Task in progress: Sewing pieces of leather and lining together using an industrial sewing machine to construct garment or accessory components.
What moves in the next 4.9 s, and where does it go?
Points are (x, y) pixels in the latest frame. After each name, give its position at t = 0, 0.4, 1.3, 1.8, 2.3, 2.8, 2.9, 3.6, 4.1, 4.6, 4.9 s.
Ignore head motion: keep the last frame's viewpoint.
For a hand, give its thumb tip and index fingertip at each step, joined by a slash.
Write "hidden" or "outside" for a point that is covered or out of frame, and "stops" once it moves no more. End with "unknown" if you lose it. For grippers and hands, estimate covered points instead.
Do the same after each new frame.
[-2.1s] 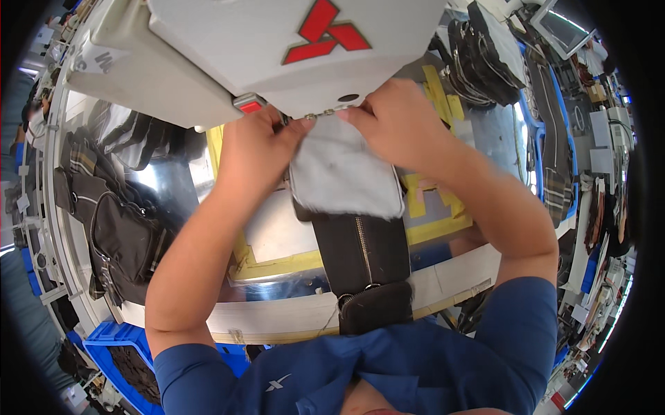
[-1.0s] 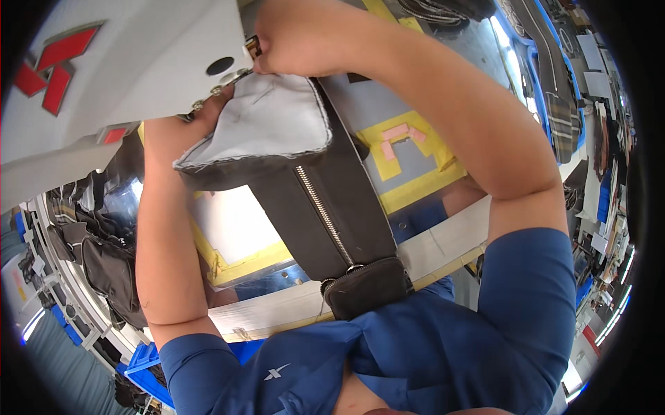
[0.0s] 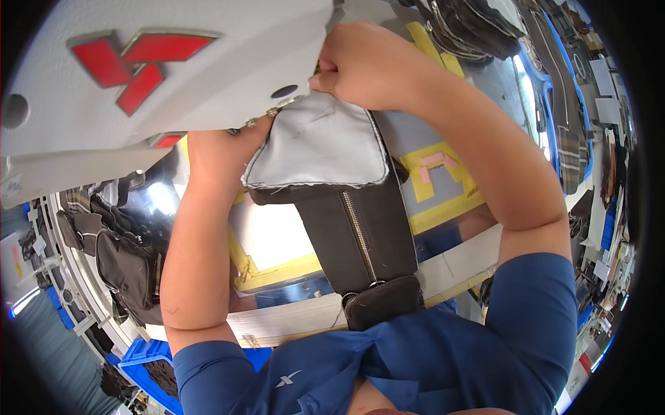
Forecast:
brown zippered panel with lined pouches and plaid end: (341, 195) (348, 191) (353, 186) (347, 183) (358, 198) (374, 199) (381, 202) (363, 207) (354, 205) (351, 207) (348, 199)
left hand: (271, 108)/(257, 86) (272, 112)/(254, 92) (267, 124)/(261, 110) (249, 161)/(246, 132) (317, 209)/(324, 162) (333, 217)/(316, 159) (346, 219)/(319, 159) (333, 222)/(305, 169) (309, 211)/(300, 174) (326, 233)/(298, 186) (326, 234)/(300, 174)
right hand: (321, 81)/(340, 73) (321, 80)/(339, 75) (330, 83)/(345, 77) (321, 80)/(339, 77) (333, 83)/(339, 76) (337, 89)/(325, 66) (336, 87)/(322, 65) (325, 95)/(314, 74) (312, 91)/(300, 69) (316, 93)/(315, 82) (321, 86)/(329, 83)

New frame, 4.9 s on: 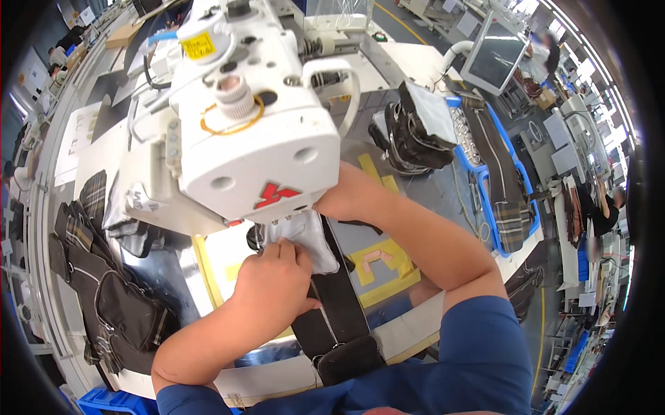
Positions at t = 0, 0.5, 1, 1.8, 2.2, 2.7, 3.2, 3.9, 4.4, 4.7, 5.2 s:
brown zippered panel with lined pouches and plaid end: (327, 280) (335, 274) (354, 269) (322, 362) (302, 354) (329, 315) (329, 384) (311, 368) (316, 362) (302, 378) (288, 363)
left hand: (310, 306)/(293, 259) (325, 295)/(307, 252) (340, 294)/(330, 250) (266, 331)/(259, 344) (256, 359)/(274, 373) (296, 351)/(313, 363) (329, 351)/(315, 330) (277, 362)/(277, 372) (285, 357)/(294, 369) (277, 357)/(273, 355) (298, 348)/(281, 313)
right hand: (310, 195)/(315, 192) (324, 191)/(328, 187) (337, 188)/(344, 186) (375, 333)/(393, 328) (371, 355)/(377, 350) (344, 274)/(339, 257) outside outside outside outside (349, 361)/(315, 385)

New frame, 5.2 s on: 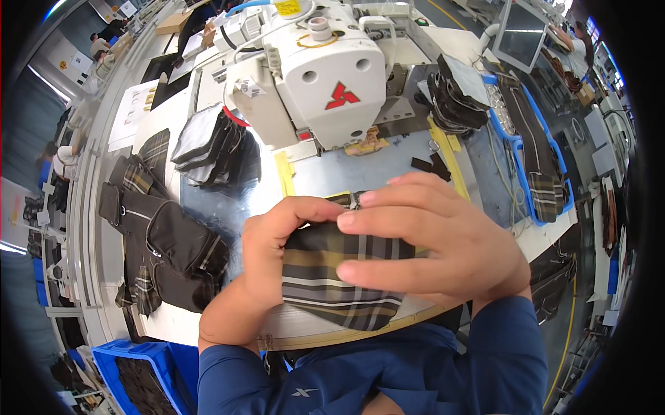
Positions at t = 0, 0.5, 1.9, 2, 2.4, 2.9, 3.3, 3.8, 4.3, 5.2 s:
brown zippered panel with lined pouches and plaid end: (332, 259) (373, 221) (382, 247) (383, 249) (376, 247) (364, 247) (350, 243) (370, 231) (134, 211) (166, 200)
left hand: (343, 254)/(332, 213) (371, 257)/(371, 233) (353, 277)/(349, 248) (351, 274)/(349, 246) (347, 263)/(350, 235) (304, 228)/(323, 205) (281, 184)/(302, 193) (375, 267)/(354, 197) (33, 143)/(39, 135) (149, 192)/(143, 186)
right hand: (390, 262)/(357, 270) (412, 134)/(387, 144) (397, 278)/(391, 217) (394, 276)/(390, 227) (391, 258)/(388, 205) (408, 250)/(374, 171) (369, 238)/(350, 166) (407, 221)/(386, 190) (375, 231)/(363, 200) (347, 212)/(343, 201)

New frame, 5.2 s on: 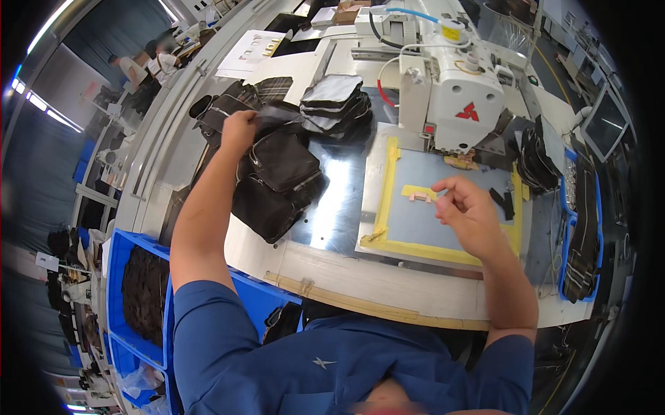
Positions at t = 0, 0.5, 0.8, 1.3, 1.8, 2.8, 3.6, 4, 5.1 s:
brown zippered panel with lined pouches and plaid end: (265, 135) (256, 148) (251, 152) (260, 156) stops
brown zippered panel with plaid ends: (584, 223) (584, 223) (584, 223) (584, 223) (585, 231) (543, 332) (443, 226) (454, 232) (475, 218)
left hand: (255, 120)/(251, 113) (232, 184)/(237, 167) (268, 194)/(266, 172) (351, 233)/(352, 216) (385, 236)/(394, 219) (461, 305)/(494, 266) (440, 215)/(447, 201) (453, 250)/(461, 234) (419, 257)/(440, 247)
right hand: (435, 200)/(433, 193) (432, 205)/(431, 200) (437, 205)/(435, 202) (459, 217)/(462, 206) (575, 262)/(581, 267) (535, 310)/(525, 287) (461, 200)/(455, 179) (500, 212)/(483, 168) (446, 238)/(453, 198)

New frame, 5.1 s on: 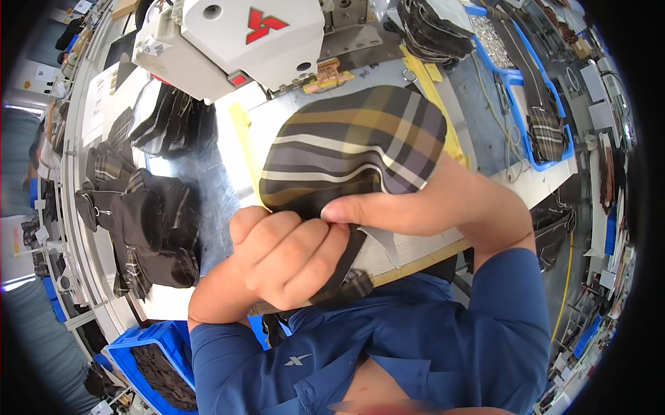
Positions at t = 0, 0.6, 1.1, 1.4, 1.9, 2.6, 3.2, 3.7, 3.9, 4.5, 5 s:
brown zippered panel with plaid ends: (343, 192) (318, 198) (290, 217) (294, 230) (311, 235) (300, 237) (286, 255) (294, 259) (294, 247) (301, 240) (297, 227)
left hand: (322, 242)/(337, 222) (317, 257)/(330, 249) (297, 235)/(305, 245) (309, 252)/(316, 266) (323, 258)/(325, 273) (318, 293)/(293, 276) (294, 272)/(290, 260) (307, 269)/(309, 272) (313, 271)/(312, 271) (326, 262)/(324, 219) (314, 249)/(326, 229)
right hand: (333, 215)/(313, 155) (320, 217)/(304, 164) (360, 203)/(319, 184) (348, 207)/(325, 200) (349, 227)/(349, 223) (349, 234)/(347, 232) (347, 252)/(350, 257) (346, 265)/(348, 268) (350, 266)/(348, 267) (359, 225)/(350, 221) (365, 255)/(358, 254)

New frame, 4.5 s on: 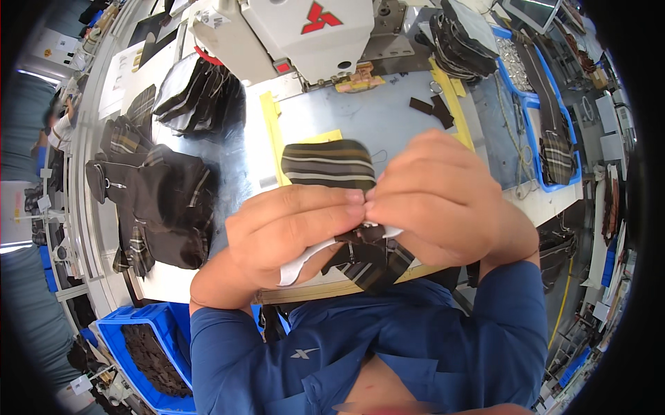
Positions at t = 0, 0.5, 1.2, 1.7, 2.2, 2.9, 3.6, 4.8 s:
brown zippered panel with plaid ends: (348, 213) (350, 202) (354, 224) (392, 177) (386, 179) (385, 173) stops
left hand: (350, 248)/(356, 205) (338, 236)/(357, 215) (342, 211)/(350, 195) (357, 132)/(340, 118) (362, 138)/(357, 110) (377, 157)/(366, 110) stops
right hand: (385, 216)/(381, 208) (390, 244)/(384, 241) (364, 210)/(367, 188) (381, 111)/(402, 117) (376, 108)/(392, 112) (377, 128)/(372, 108) (370, 139)/(370, 111) (372, 141)/(371, 109)

